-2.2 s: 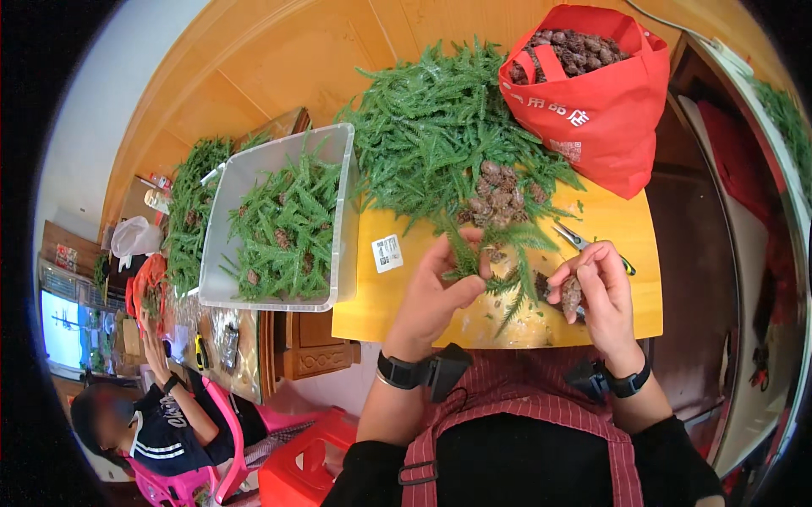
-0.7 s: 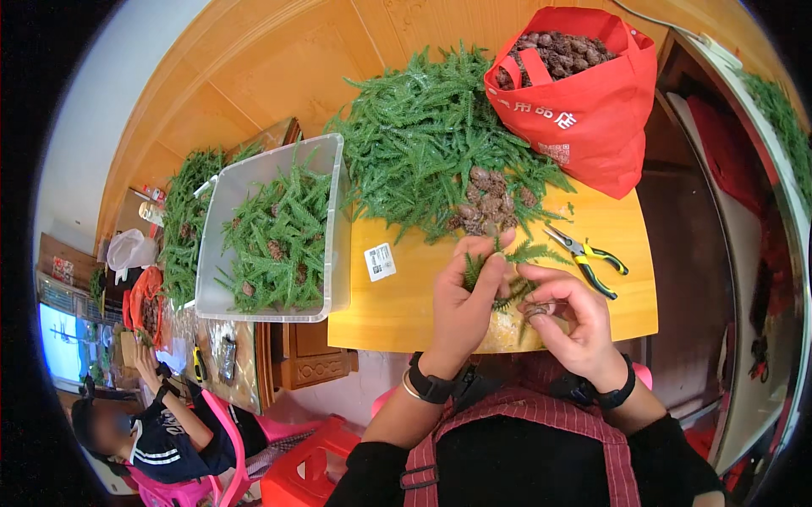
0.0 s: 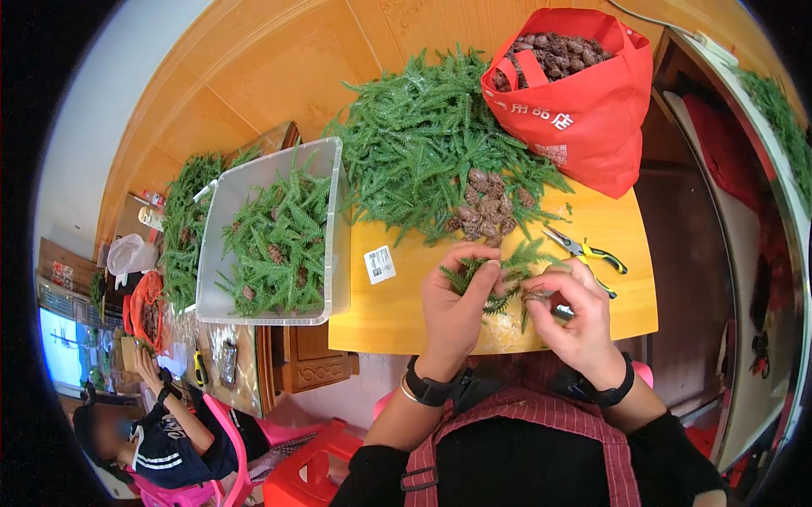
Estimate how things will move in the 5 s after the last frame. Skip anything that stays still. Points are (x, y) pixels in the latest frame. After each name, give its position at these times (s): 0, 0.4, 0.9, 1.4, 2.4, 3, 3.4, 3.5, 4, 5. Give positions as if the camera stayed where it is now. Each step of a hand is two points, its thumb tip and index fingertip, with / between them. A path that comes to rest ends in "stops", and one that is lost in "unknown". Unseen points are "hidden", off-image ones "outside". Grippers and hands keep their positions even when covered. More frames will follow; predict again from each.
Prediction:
green artificial pine sprig: (502, 274) (506, 276) (508, 277) (504, 276) (525, 287) (533, 310) (532, 318) (531, 318) (523, 315) (520, 306)
small brown pine cone: (535, 297) (526, 289) (524, 287) (518, 281) hidden hidden hidden hidden hidden hidden
left hand: (492, 265)/(494, 253) (496, 268)/(495, 254) (503, 276)/(494, 262) (498, 274)/(496, 260) (520, 303)/(513, 284) (514, 324)/(525, 310) (511, 334)/(526, 321) (511, 332)/(526, 319) (520, 327)/(527, 307) (500, 317)/(503, 306)
right hand: (536, 304)/(532, 285) (531, 298)/(541, 278) (529, 295)/(539, 277) (526, 291)/(535, 275) (533, 304)/(549, 294) (557, 337)/(540, 266) (552, 336)/(534, 301) (549, 332)/(537, 302) (539, 315)/(546, 301) (583, 289)/(593, 263)

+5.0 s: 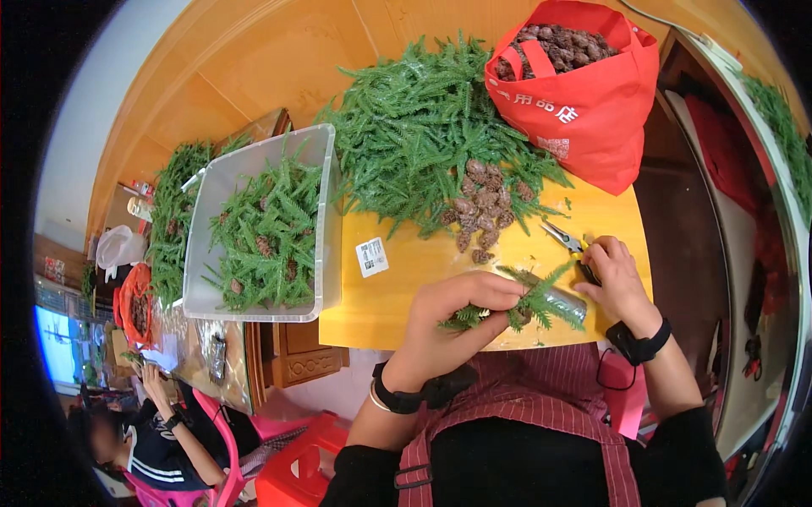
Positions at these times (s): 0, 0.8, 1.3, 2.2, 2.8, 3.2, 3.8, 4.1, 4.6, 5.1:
green artificial pine sprig: (523, 305) (512, 328) (512, 344) (506, 352) (495, 242) (493, 320) (502, 277) stops
small brown pine cone: hidden hidden hidden hidden hidden (492, 306) (486, 285) (490, 282) (497, 278) hidden
yellow and black needle-nose pliers: (580, 250) (616, 288) (587, 307) (583, 311) (587, 271) (589, 296) (591, 279) stops
left hand: (501, 316)/(505, 305) (493, 340)/(485, 311) (493, 349)/(492, 320) (487, 356)/(490, 328) (496, 285)/(504, 272) (465, 257)/(489, 190) (525, 296)/(506, 274) (515, 279)/(494, 264) (516, 286)/(509, 254) (517, 290)/(505, 264)
right hand: (582, 286)/(593, 260) (629, 318)/(642, 306) (602, 321)/(619, 312) (600, 318)/(614, 313) (613, 300)/(627, 290) (620, 306)/(628, 298) (614, 301)/(629, 291) (615, 304)/(628, 294) (611, 311)/(630, 299) (610, 311)/(629, 302)

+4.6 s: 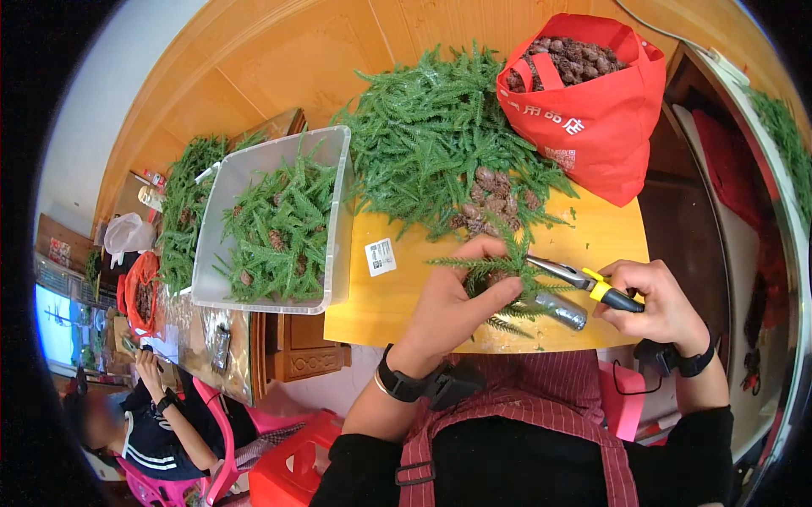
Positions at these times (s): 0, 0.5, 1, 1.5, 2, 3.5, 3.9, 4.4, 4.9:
green artificial pine sprig: (507, 270) (507, 275) (509, 280) (502, 275) (491, 285) (489, 300) (491, 285) (489, 294) (488, 291)
left hand: (517, 288)/(511, 258) (518, 292)/(507, 267) (526, 295)/(512, 259) (510, 273)/(503, 258) (508, 291)/(494, 263) (509, 304)/(505, 275) (511, 291)/(497, 267) (506, 291)/(496, 268) (511, 293)/(506, 274)
right hand: (609, 316)/(628, 305) (608, 316)/(626, 308) (610, 317)/(623, 305) (604, 319)/(623, 312) (603, 332)/(622, 316) (599, 323)/(619, 313) stops

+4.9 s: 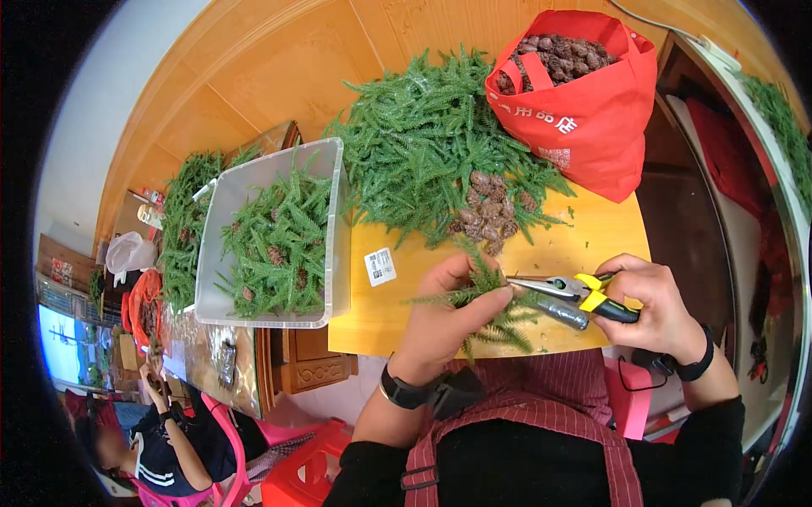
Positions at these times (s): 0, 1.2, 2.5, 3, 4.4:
green artificial pine sprig: (487, 298) (483, 299) (494, 332) (486, 295) (488, 292)
left hand: (510, 299)/(505, 280) (498, 285)/(489, 276) (506, 321)/(500, 314) (498, 291)/(488, 278) (503, 283)/(496, 271)

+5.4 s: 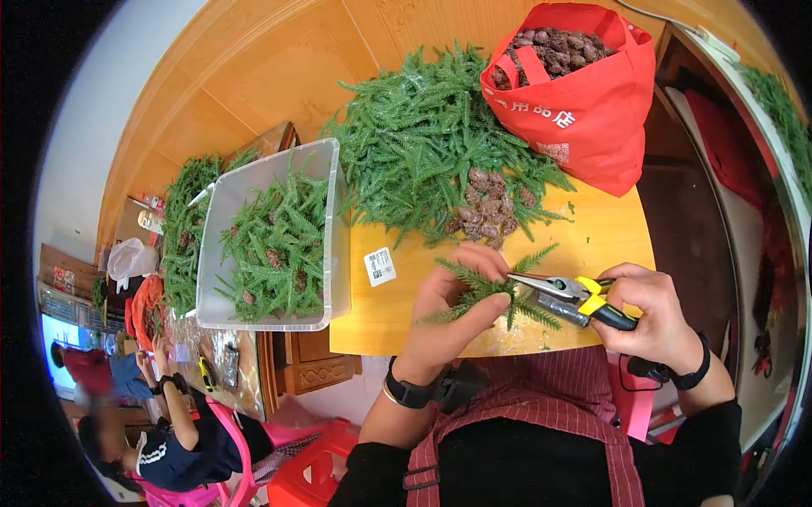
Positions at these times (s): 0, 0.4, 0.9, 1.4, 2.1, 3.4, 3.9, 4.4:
green artificial pine sprig: (497, 290) (500, 297) (498, 299) (506, 306) (511, 294) (511, 300) (508, 309) (505, 335)
yellow and black needle-nose pliers: (582, 295) (582, 296) (581, 302) (584, 303) (590, 317) (585, 334) (589, 346) (619, 363)
left hand: (510, 305)/(497, 274) (494, 306)/(492, 289) (500, 302)/(504, 267) (502, 320)/(497, 298) (501, 305)/(499, 291) (509, 306)/(501, 294) (506, 319)/(498, 313) (495, 338)/(479, 330)
right hand: (601, 326)/(620, 315) (602, 326)/(621, 317) (603, 331)/(621, 320) (604, 331)/(623, 319) (612, 348)/(622, 337) (620, 326)/(629, 358) (636, 338)/(636, 386) (656, 368)/(668, 388)

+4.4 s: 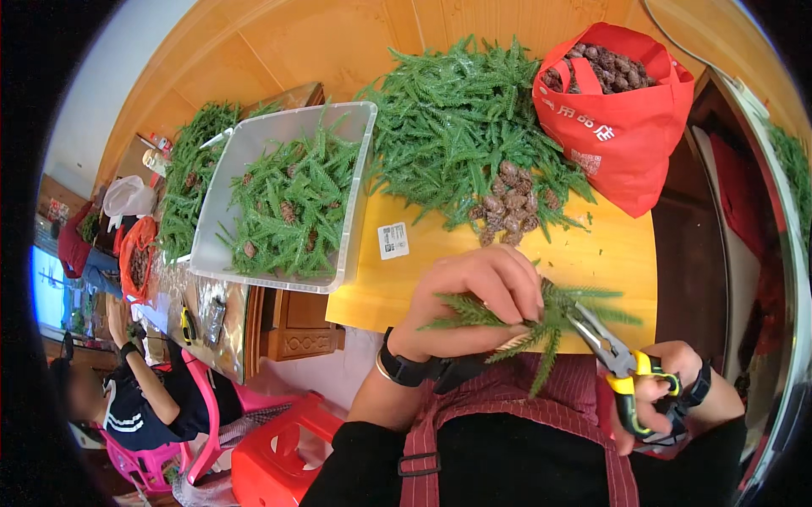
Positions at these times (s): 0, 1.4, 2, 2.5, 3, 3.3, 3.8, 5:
green artificial pine sprig: (535, 322) (526, 282) (531, 287) (535, 285) (531, 295) (527, 302) hidden (532, 265)
yellow and black needle-nose pliers: (624, 368) (591, 292) (596, 290) (598, 292) (605, 288) (609, 289) (607, 299) (607, 285)
left hand: (523, 324)/(513, 313) (525, 283)/(513, 270) (530, 286)/(517, 275) (535, 291)/(525, 272) (534, 302)/(529, 274) (532, 308)/(534, 283) unknown
right hand: (659, 375)/(665, 397) (605, 324)/(623, 315) (608, 326)/(621, 309) (608, 323)/(623, 311) (616, 315)/(627, 301) (624, 301)/(639, 295) (631, 310)/(646, 302) (622, 304)/(634, 297)

